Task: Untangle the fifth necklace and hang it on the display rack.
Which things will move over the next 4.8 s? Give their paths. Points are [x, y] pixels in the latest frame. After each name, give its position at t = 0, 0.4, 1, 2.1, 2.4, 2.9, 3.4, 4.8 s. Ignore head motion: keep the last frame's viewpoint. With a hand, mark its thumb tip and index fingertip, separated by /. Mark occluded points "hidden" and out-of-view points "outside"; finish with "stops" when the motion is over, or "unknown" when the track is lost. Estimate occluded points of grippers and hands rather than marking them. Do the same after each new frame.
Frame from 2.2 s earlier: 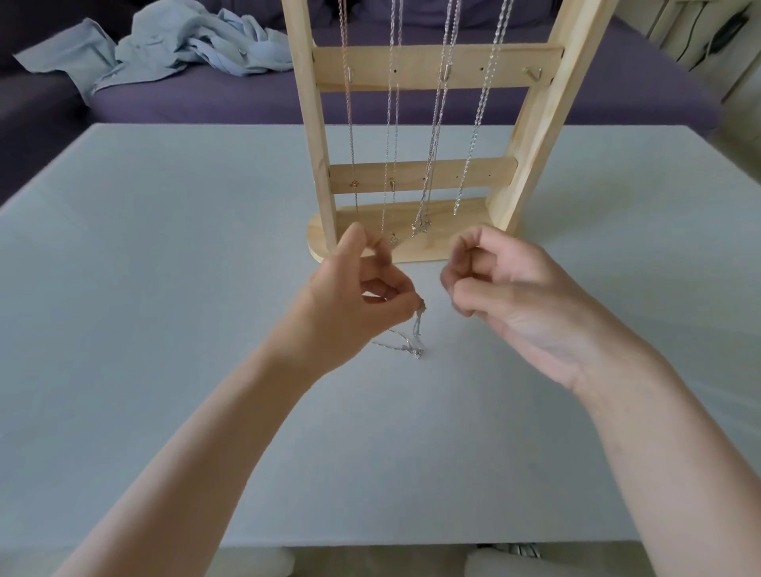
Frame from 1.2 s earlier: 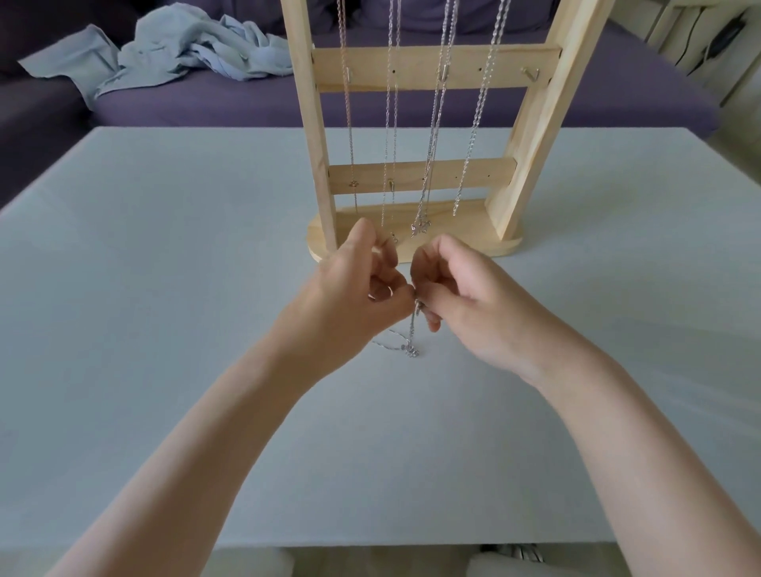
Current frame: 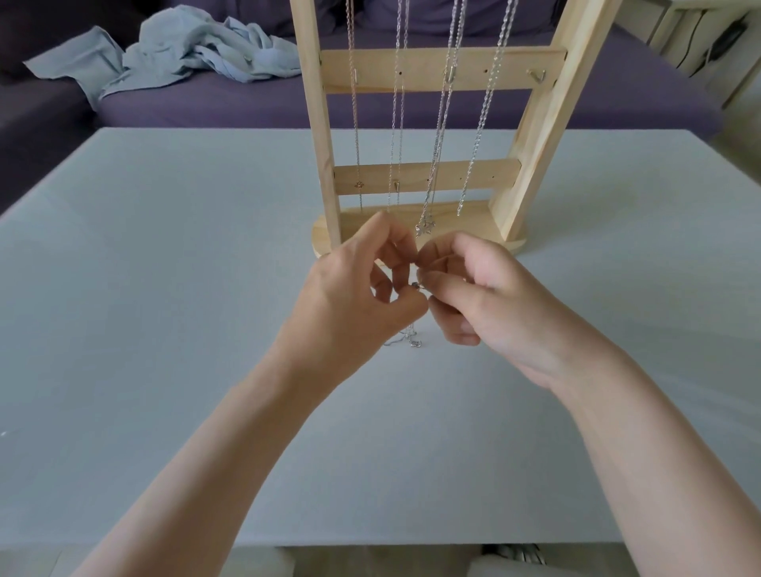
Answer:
silver chain necklace with pendant: [411, 337] [412, 335] [410, 330] [409, 346] [409, 341] [412, 330] [387, 321] [410, 333]
left hand: [415, 293]/[416, 263] [414, 286]/[420, 292] [419, 277]/[421, 290] [426, 308]/[420, 319] [431, 294]/[416, 298] [420, 287]/[397, 259] [401, 263]/[382, 247] [414, 295]/[427, 297]
right hand: [420, 273]/[415, 270] [421, 266]/[414, 260] [418, 280]/[432, 244] [423, 298]/[434, 260] [421, 295]/[438, 255] [412, 292]/[422, 263] [401, 290]/[404, 267] [419, 290]/[425, 299]

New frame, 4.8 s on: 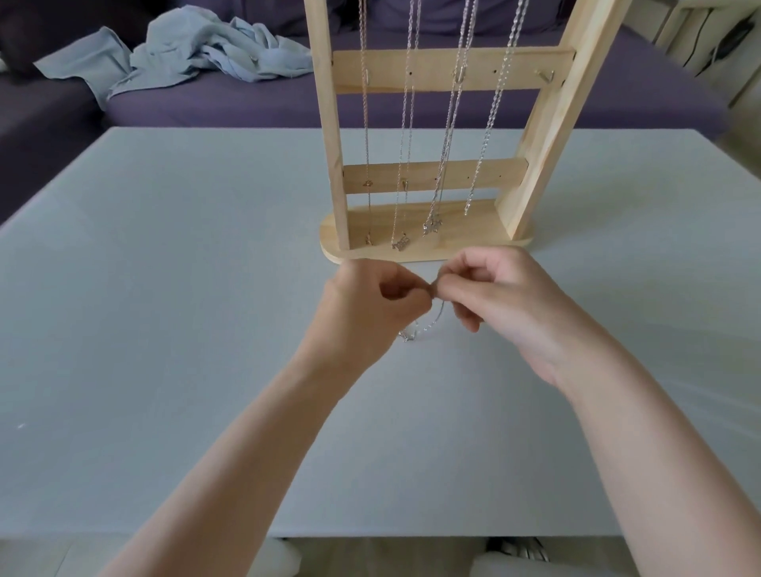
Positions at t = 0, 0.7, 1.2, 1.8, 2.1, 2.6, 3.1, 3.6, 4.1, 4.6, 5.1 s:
silver chain necklace with pendant: [419, 331] [406, 316] [407, 312] [398, 323] [387, 320] [408, 313] [403, 350] [395, 359] stops
left hand: [422, 293]/[436, 295] [407, 259]/[407, 272] [404, 261]/[406, 258] [386, 251]/[395, 260] [377, 264]/[402, 275] [373, 295]/[376, 306] [364, 322]/[370, 337] [371, 261]/[396, 283] [413, 276]/[413, 274] [396, 250]/[398, 257] [383, 242]/[385, 250]
right hand: [428, 288]/[433, 297] [420, 291]/[409, 289] [430, 277]/[435, 285] [431, 290]/[446, 292] [443, 261]/[453, 265] [516, 208]/[500, 217] [481, 298]/[465, 299] [411, 285]/[406, 286] [414, 270]/[407, 286] [423, 294]/[432, 298] [433, 297]/[425, 275]

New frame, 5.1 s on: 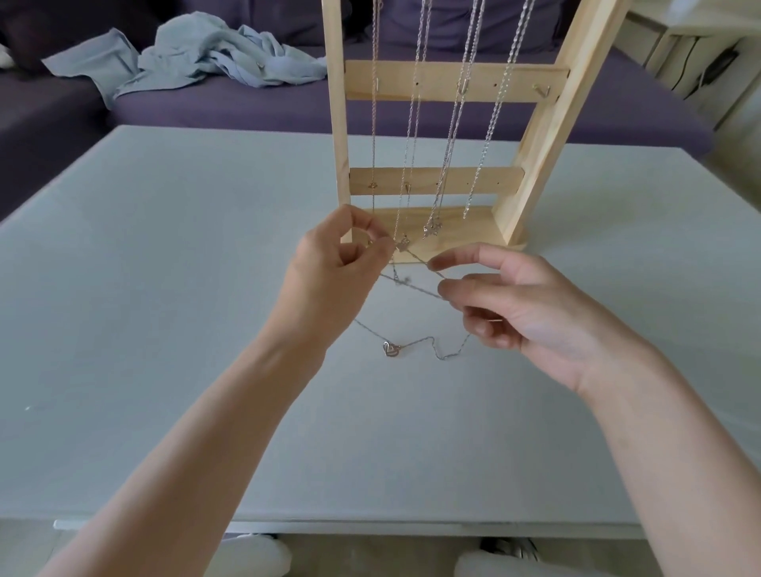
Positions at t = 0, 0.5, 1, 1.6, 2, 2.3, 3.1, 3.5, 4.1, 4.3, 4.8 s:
left hand: [388, 238]/[390, 245] [408, 235]/[405, 244] [403, 288]/[405, 296] [426, 249]/[430, 256] [418, 243]/[425, 247] [414, 235]/[419, 240] [440, 261]/[435, 266] [435, 282]/[435, 287] [440, 276]/[437, 276] [431, 268]/[428, 269] [419, 274]/[422, 276]
right hand: [434, 292]/[426, 271] [447, 302]/[436, 313] [475, 290]/[469, 290] [425, 261]/[420, 267] [482, 225]/[493, 236] [468, 241]/[457, 255] [487, 257]/[479, 268] [433, 291]/[440, 291] [445, 283]/[440, 285] [435, 277]/[434, 282] [426, 284]/[423, 291]

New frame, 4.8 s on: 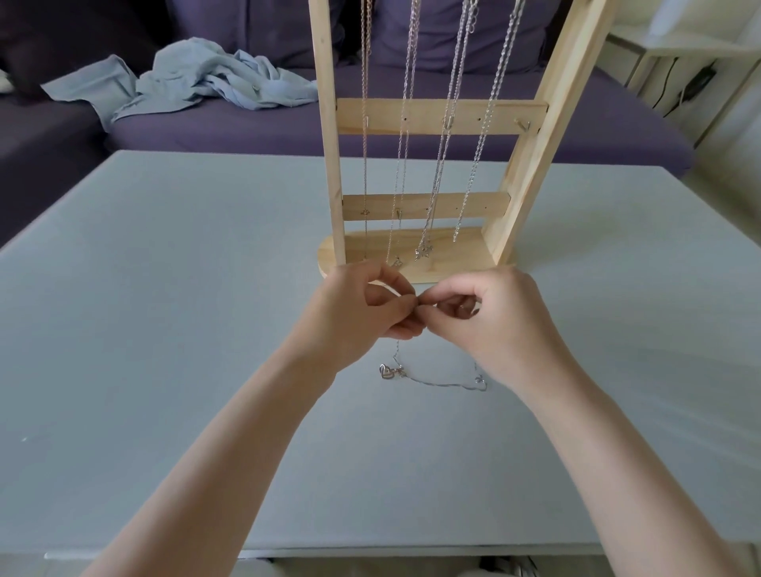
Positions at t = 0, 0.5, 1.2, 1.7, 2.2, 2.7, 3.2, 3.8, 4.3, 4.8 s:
left hand: [411, 299]/[413, 302] [411, 319]/[416, 316] [413, 293]/[427, 272] [406, 289]/[420, 290] [414, 292]/[415, 303] [414, 319]/[407, 324] [407, 310]/[406, 326] [382, 313]/[404, 297] [394, 327]/[414, 318] [393, 328]/[416, 305]
right hand: [417, 310]/[415, 317] [416, 334]/[415, 339] [419, 305]/[427, 308] [417, 305]/[426, 311] [415, 304]/[410, 285] [400, 321]/[410, 317] [401, 324]/[415, 320] [406, 325]/[420, 319] [406, 353]/[410, 349] [400, 364]/[407, 353]

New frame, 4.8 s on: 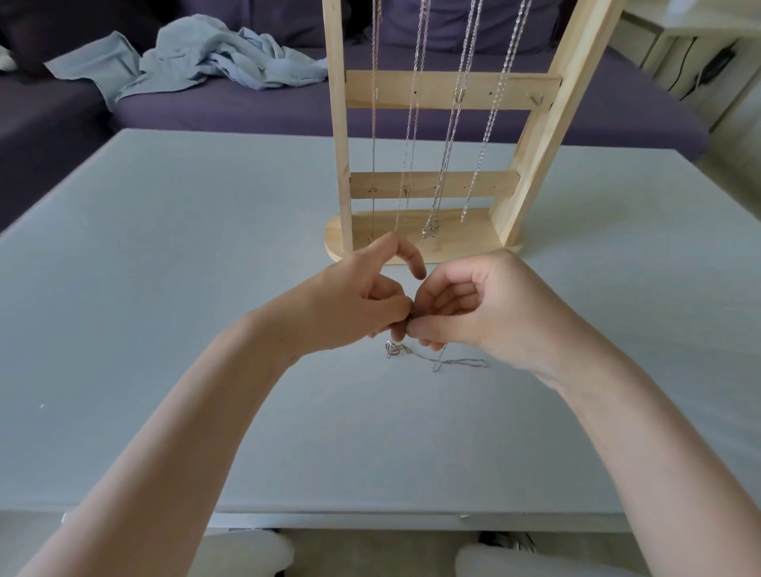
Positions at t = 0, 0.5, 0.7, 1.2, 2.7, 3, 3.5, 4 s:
silver chain necklace with pendant: [405, 350] [405, 349] [404, 350] [402, 347] [482, 268] [565, 90] [544, 56] [529, 112]
left hand: [400, 304]/[423, 281] [399, 298]/[415, 286] [399, 298]/[421, 291] [391, 270]/[415, 270] [480, 93]/[504, 171] [532, 26]/[555, 89] [517, 95]/[537, 127] [503, 174]/[520, 194]
right hand: [406, 338]/[413, 327] [412, 331]/[411, 319] [411, 329]/[411, 320] [404, 306]/[402, 291] [553, 21]/[551, 26] outside outside [529, 170]/[530, 182]

